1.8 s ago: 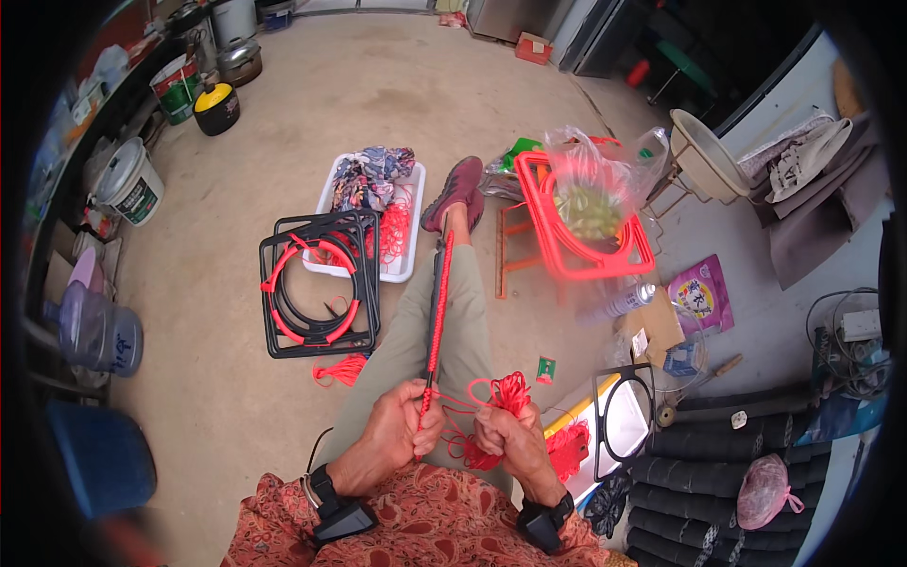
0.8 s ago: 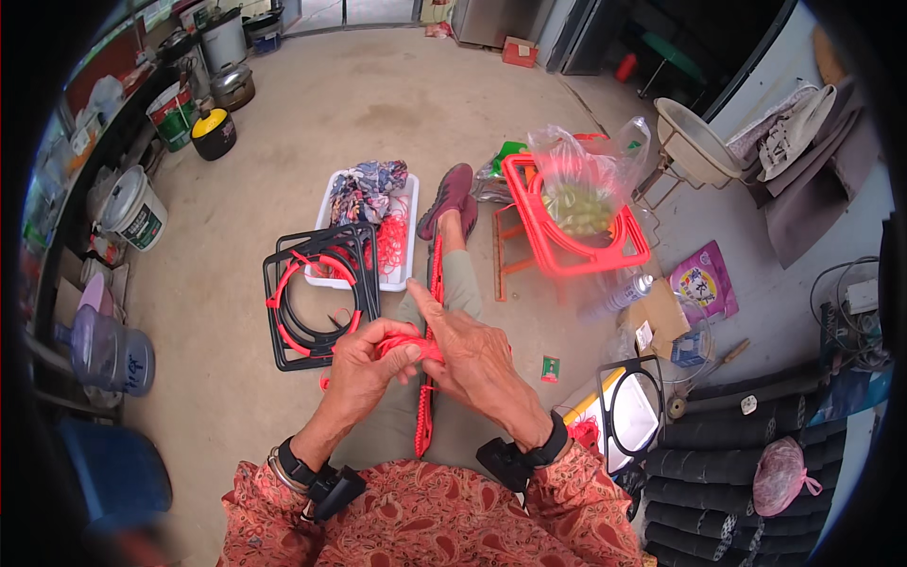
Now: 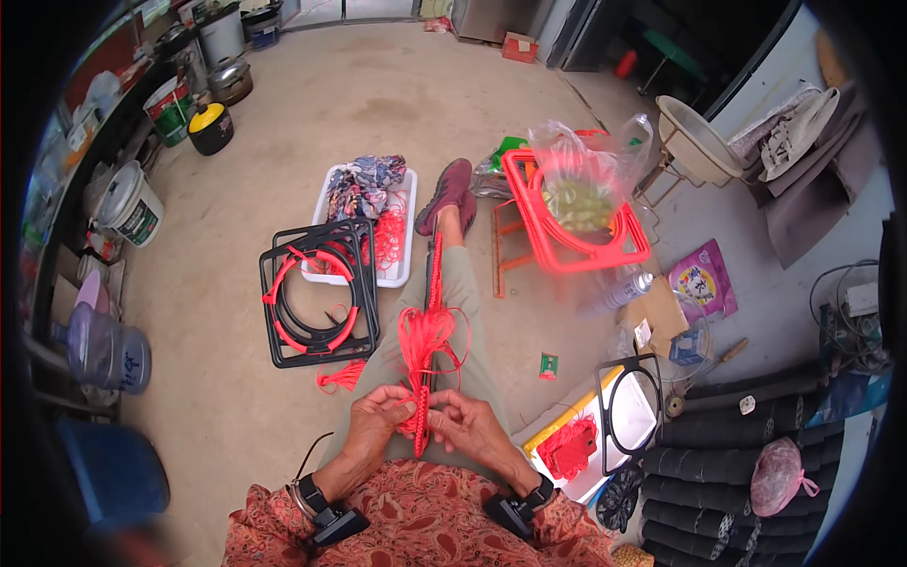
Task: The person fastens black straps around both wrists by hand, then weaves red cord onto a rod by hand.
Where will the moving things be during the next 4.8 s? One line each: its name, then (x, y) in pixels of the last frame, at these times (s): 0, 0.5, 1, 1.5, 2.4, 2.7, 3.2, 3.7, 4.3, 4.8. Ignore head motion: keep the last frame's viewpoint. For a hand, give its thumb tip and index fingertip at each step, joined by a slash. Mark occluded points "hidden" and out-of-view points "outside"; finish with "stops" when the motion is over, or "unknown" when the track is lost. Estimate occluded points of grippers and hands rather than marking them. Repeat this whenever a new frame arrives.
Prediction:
bundle of red cord: (421, 354) (459, 378) (548, 393) (532, 398) (407, 395) (422, 378) (456, 420) (457, 431) (409, 393) (394, 382)
left hand: (410, 401)/(411, 396) (410, 391)/(423, 395) (414, 390)/(436, 390) (420, 387)/(440, 388) (417, 402)/(429, 392) (414, 378)/(416, 365) (382, 359)/(395, 372) (383, 358)/(395, 371) (401, 379)/(411, 382) (368, 352)/(371, 363)
right hand: (428, 414)/(424, 409) (471, 390)/(470, 383) (608, 324)/(582, 341) (516, 391)/(513, 381) (382, 408)/(385, 405) (396, 397)/(404, 397) (443, 435)/(452, 410) (446, 443)/(440, 420) (415, 408)/(429, 386) (428, 381)/(428, 372)

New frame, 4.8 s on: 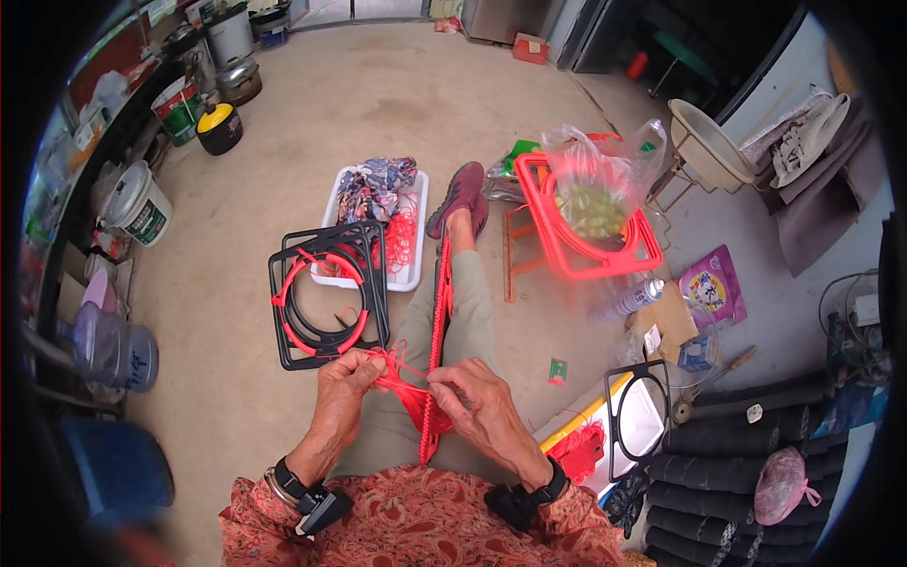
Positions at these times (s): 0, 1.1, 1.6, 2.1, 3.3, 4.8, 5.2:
bundle of red cord: (404, 390) (452, 358) (612, 392) (520, 407) (513, 414) (438, 350) (425, 372)
left hand: (378, 360)/(381, 370) (382, 352)/(393, 364) (415, 386)/(432, 395) (431, 394)/(447, 395) (430, 389)/(448, 396) (422, 399)/(426, 395) (443, 421)/(447, 419)
right hand: (439, 390)/(439, 381) (469, 345)/(463, 335) (638, 364)/(620, 366) (512, 411)/(509, 383) (492, 412)/(500, 423) (448, 415)/(443, 408) (448, 423)/(446, 412)

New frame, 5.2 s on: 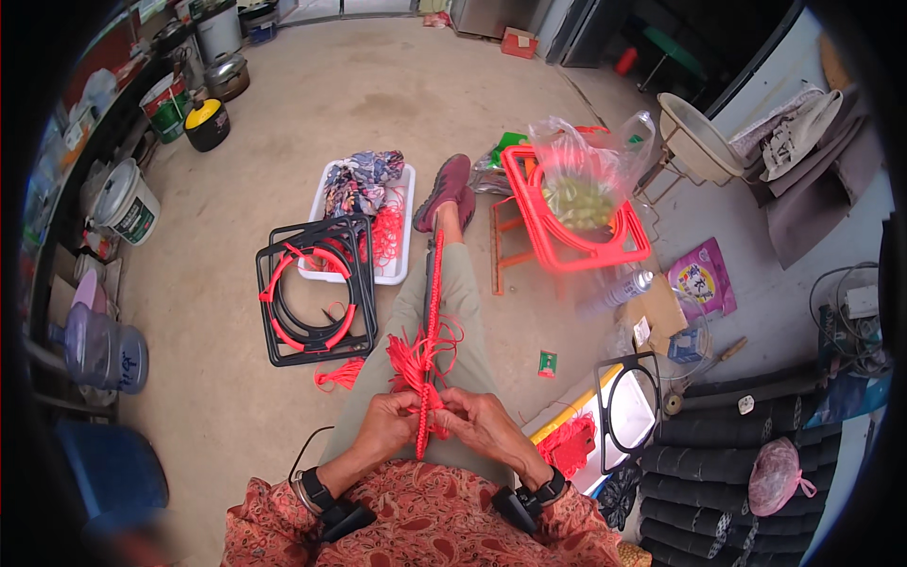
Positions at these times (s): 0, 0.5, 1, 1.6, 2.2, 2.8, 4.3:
bundle of red cord: (414, 366) (478, 361) (543, 379) (505, 420) (375, 420) (439, 369) (461, 416)
black rod frame woven with red cord: (431, 343) (435, 341) (431, 339) (433, 339) (429, 339) (430, 322) (433, 335)
left hand: (433, 414)/(436, 412) (425, 397)/(441, 397) (418, 385)/(440, 386) (425, 387)/(440, 390) (418, 398)/(435, 394) (409, 379)/(424, 375) (363, 344)/(374, 358)
right hand: (438, 416)/(436, 405) (496, 357)/(492, 350) (604, 327)/(575, 342) (484, 440)/(483, 434) (359, 441)/(368, 434) (420, 400)/(412, 378) (464, 437)/(460, 411)

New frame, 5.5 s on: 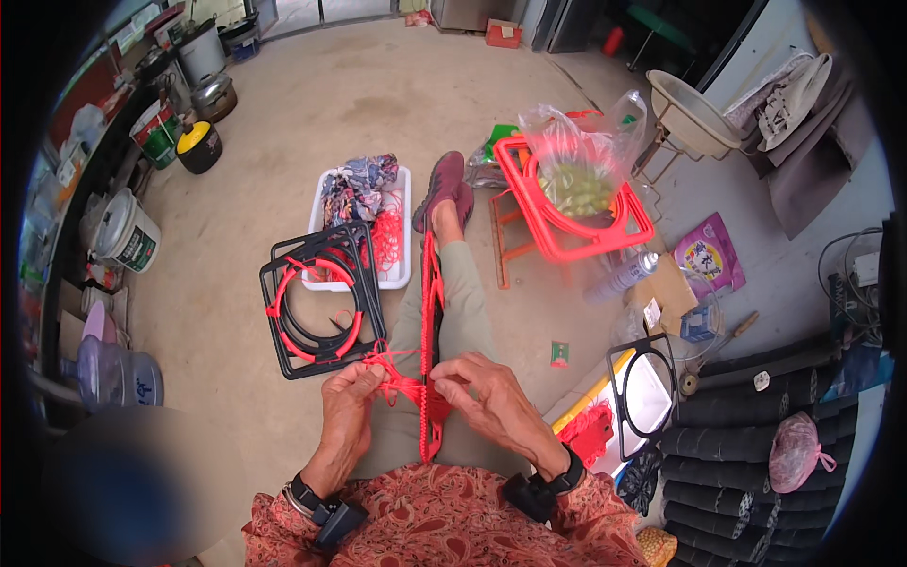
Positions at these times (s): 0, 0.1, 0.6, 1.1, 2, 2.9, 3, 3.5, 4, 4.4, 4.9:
bundle of red cord: (404, 386) (399, 376) (425, 361) (615, 380) (465, 395) (500, 370) (509, 354) (463, 329) (495, 388) (485, 395) (488, 389)
left hand: (382, 369)/(388, 376) (383, 365)/(391, 373) (361, 348)/(372, 370) (392, 369)/(409, 376) (423, 384)/(437, 380) (415, 384)/(430, 393) (404, 381)/(420, 386) (409, 350)/(411, 331) (420, 381)/(433, 381) (429, 380)/(451, 387) (427, 381)/(446, 384)
right hand: (437, 399)/(441, 375) (422, 379)/(425, 363) (417, 380)/(425, 372) (650, 329)/(630, 351) (448, 408)/(441, 396) (482, 374)/(488, 384) (490, 359)/(494, 356) (450, 352)/(449, 328) (471, 399)/(472, 384) (462, 396)/(464, 398) (470, 383)/(469, 385)

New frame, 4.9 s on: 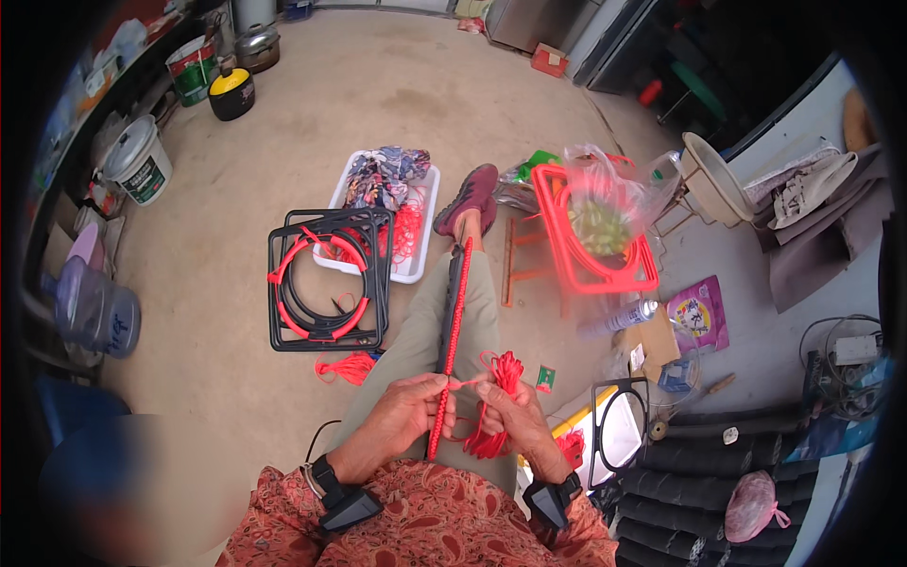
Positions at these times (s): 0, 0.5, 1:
bundle of red cord: (499, 397) (462, 353) (469, 348)
black rod frame woven with red cord: (452, 342) (457, 369) (457, 369)
left hand: (443, 380)/(458, 386) (479, 365)/(483, 317) (456, 355)/(455, 344)
right hand: (484, 389)/(480, 390) (465, 360)/(469, 332) (477, 359)/(482, 338)

